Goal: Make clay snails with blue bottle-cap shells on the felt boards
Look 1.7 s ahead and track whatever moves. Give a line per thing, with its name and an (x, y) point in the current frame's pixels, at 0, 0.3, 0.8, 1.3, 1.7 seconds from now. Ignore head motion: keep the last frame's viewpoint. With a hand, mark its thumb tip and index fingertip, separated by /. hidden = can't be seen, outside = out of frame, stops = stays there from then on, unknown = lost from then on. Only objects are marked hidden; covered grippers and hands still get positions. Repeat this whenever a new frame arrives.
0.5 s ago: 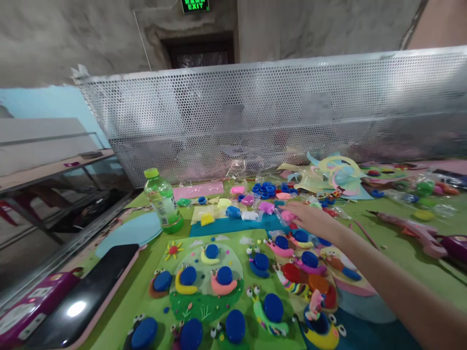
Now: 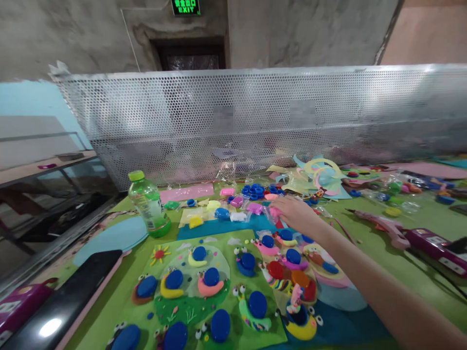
bag of bright pink clay: (274, 211) (274, 205) (289, 212) (274, 212) (263, 217)
right hand: (280, 213)/(268, 208) (278, 213)/(269, 200) (300, 218)/(265, 205) (265, 235)/(252, 193) (254, 238)/(248, 198)

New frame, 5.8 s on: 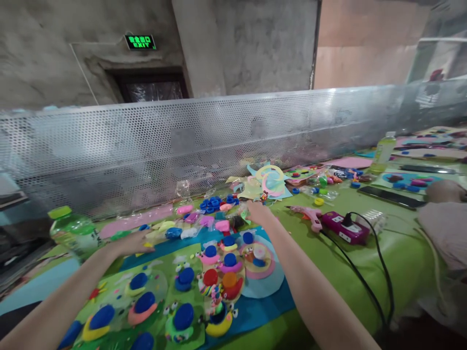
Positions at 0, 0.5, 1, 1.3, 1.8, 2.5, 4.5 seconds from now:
bag of pale yellow clay: (165, 227) (163, 222) (162, 217) (154, 234) (109, 265) (129, 271) (155, 277)
bag of light green clay: hidden hidden (242, 203) (229, 209) (213, 233) (208, 236) hidden
right hand: (246, 214)/(247, 208) (243, 213)/(245, 206) (239, 206)/(241, 198) (229, 212)/(222, 200) (199, 245)/(206, 220) (206, 226)/(196, 224) (169, 293)/(169, 266)

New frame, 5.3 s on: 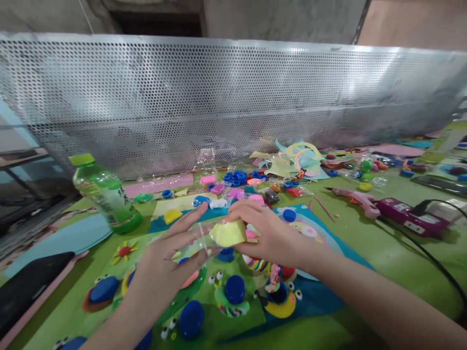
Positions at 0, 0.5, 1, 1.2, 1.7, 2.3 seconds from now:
bag of pale yellow clay: (228, 233) (227, 250) (237, 207) (235, 213) (228, 231) (230, 250)
small piece of pale yellow clay: hidden hidden hidden (177, 223) (172, 258) (202, 261)
left hand: (212, 245)/(218, 228) (217, 251)/(221, 242) unknown
right hand: (236, 244)/(224, 227) (236, 247)/(225, 242) (243, 214)/(244, 207) (242, 219)/(240, 212) (237, 235)/(231, 225) (222, 269)/(232, 246)

